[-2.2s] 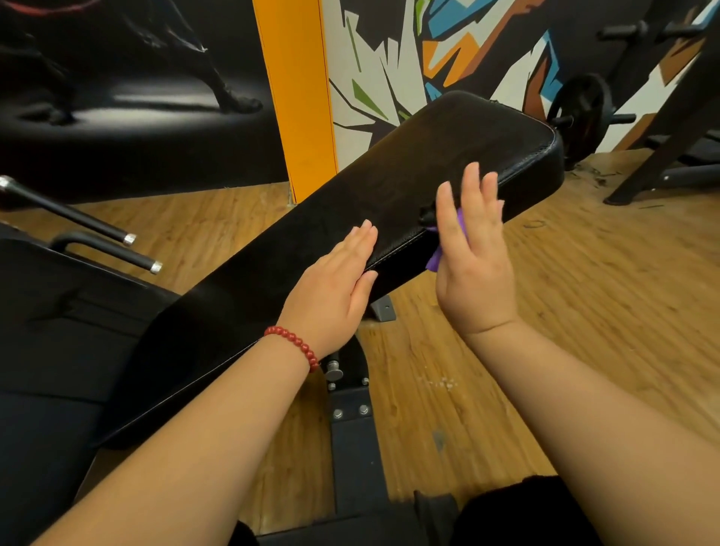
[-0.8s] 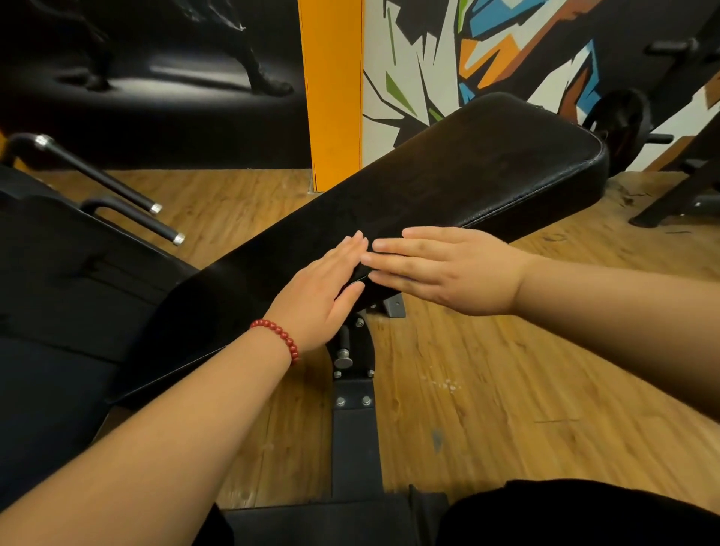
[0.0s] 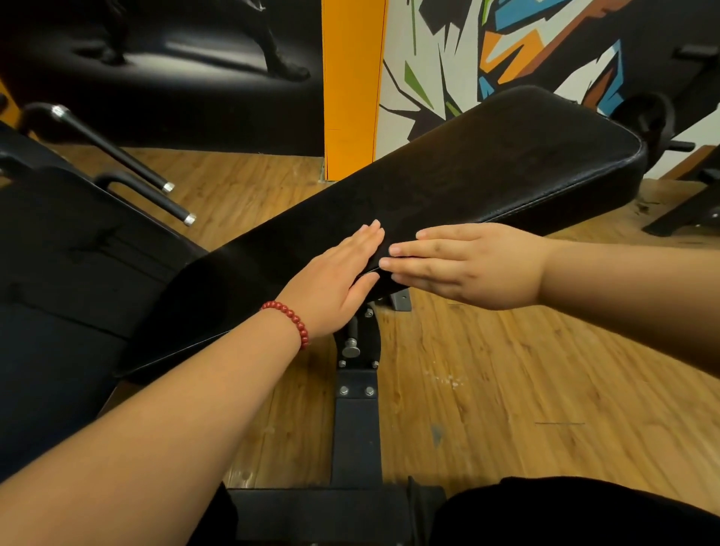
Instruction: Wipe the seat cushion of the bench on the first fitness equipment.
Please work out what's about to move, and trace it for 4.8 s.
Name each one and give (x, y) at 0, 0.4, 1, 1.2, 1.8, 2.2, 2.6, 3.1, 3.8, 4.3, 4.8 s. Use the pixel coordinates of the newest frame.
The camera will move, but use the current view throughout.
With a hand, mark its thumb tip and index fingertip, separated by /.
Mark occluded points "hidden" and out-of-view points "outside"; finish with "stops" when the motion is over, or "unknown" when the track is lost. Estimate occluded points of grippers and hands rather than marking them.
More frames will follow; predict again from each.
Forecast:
left hand: (375, 269)/(380, 221) (368, 274)/(370, 225) (350, 285)/(349, 234) (347, 286)/(348, 234) (344, 286)/(347, 234) (342, 288)/(343, 235) (324, 294)/(323, 244) (325, 292)/(324, 243) (322, 296)/(319, 245) (299, 306)/(294, 255) (299, 305)/(294, 253)
right hand: (444, 275)/(401, 267) (443, 276)/(400, 271) (431, 280)/(387, 273) (444, 274)/(402, 269) (417, 289)/(375, 281) (430, 283)/(385, 275) (428, 282)/(386, 275) (426, 296)/(388, 284) (385, 298)/(339, 287) (367, 308)/(322, 296) (372, 311)/(327, 296)

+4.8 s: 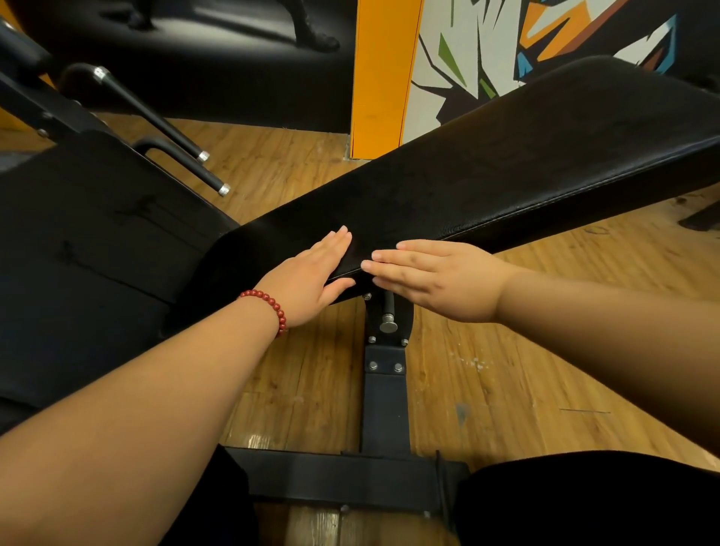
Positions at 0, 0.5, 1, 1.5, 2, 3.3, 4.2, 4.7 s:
left hand: (352, 275)/(348, 224) (334, 284)/(331, 234) (330, 283)/(326, 233) (330, 281)/(325, 232) (318, 291)/(313, 240) (280, 301)/(279, 254) (264, 305)/(264, 260) (265, 305)/(264, 259)
right hand: (425, 285)/(383, 268) (425, 281)/(381, 268) (417, 281)/(376, 272) (428, 277)/(388, 270) (409, 283)/(370, 272) (368, 298)/(325, 285) (349, 303)/(309, 290) (348, 302)/(306, 288)

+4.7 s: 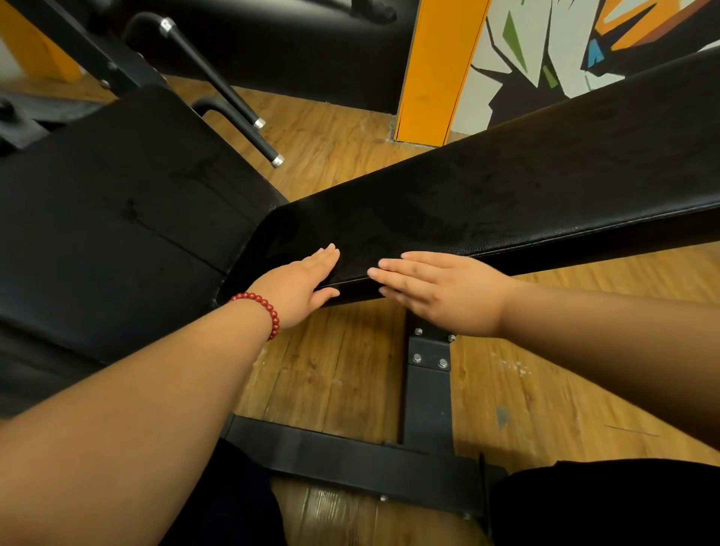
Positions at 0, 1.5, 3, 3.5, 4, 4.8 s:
left hand: (337, 286)/(339, 238) (292, 291)/(294, 255) (262, 300)/(266, 264) (261, 300)/(260, 264) (245, 299)/(245, 268) (230, 303)/(233, 274)
right hand: (426, 293)/(385, 274) (382, 304)/(343, 288) (335, 312)/(299, 297) (316, 316)/(288, 299) (292, 318)/(264, 301) (286, 318)/(258, 306)

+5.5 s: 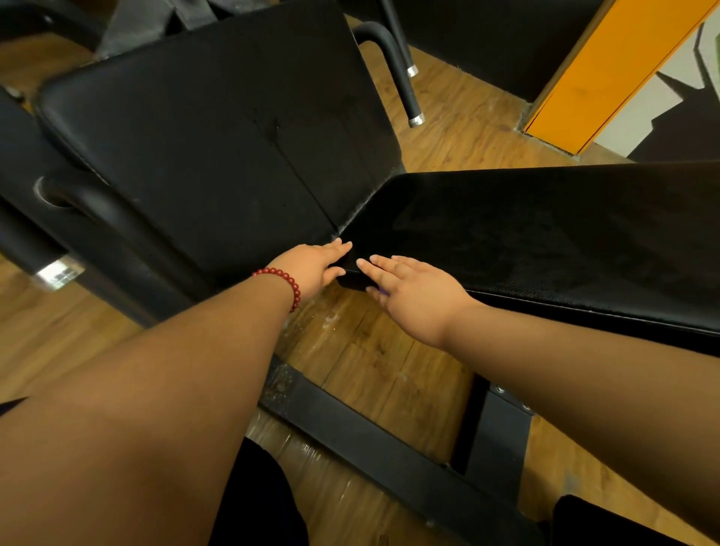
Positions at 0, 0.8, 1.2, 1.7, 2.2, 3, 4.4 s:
purple and black cleaning cloth: (384, 290) (407, 277) (423, 262) (421, 248) (443, 236) (356, 242) (327, 267)
left hand: (340, 265)/(348, 234) (338, 265)/(347, 237) (386, 230)/(399, 221) (416, 225)/(422, 217) (441, 205)/(430, 171) (356, 252)/(332, 214) (328, 273)/(305, 264)
right hand: (378, 296)/(356, 273) (404, 274)/(366, 230) (421, 238)/(414, 205) (433, 220)/(426, 208) (452, 197)/(451, 212) (424, 230)/(411, 219) (402, 268)/(390, 238)

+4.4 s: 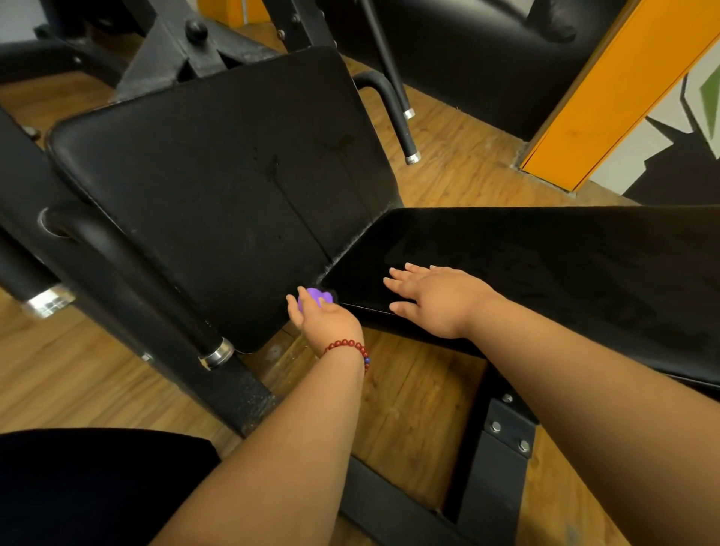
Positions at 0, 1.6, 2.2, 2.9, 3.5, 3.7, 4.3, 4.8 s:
purple and black cleaning cloth: (318, 298) (350, 308) (376, 315) (427, 331) (460, 345) (441, 328) (464, 312) hidden
left hand: (319, 304)/(298, 295) (352, 312)/(329, 304) (375, 319)/(349, 310) (401, 326)/(403, 327) (423, 325)/(425, 323) (432, 325)/(420, 283) (420, 328)/(477, 268) (437, 266)/(490, 223)
right hand: (390, 302)/(380, 273) (389, 302)/(381, 273) (391, 302)/(381, 274) (463, 323)/(453, 280) (486, 303)/(474, 282) (505, 312)/(498, 289) (513, 330)/(511, 307) (516, 280)/(522, 242)

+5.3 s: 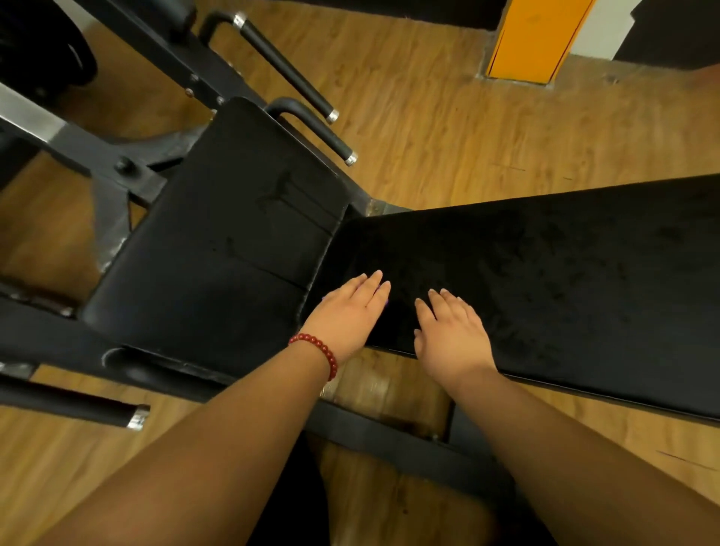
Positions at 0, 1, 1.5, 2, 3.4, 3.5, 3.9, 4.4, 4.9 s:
left hand: (354, 316)/(387, 272) outside outside unknown
right hand: (414, 323)/(417, 288) outside unknown

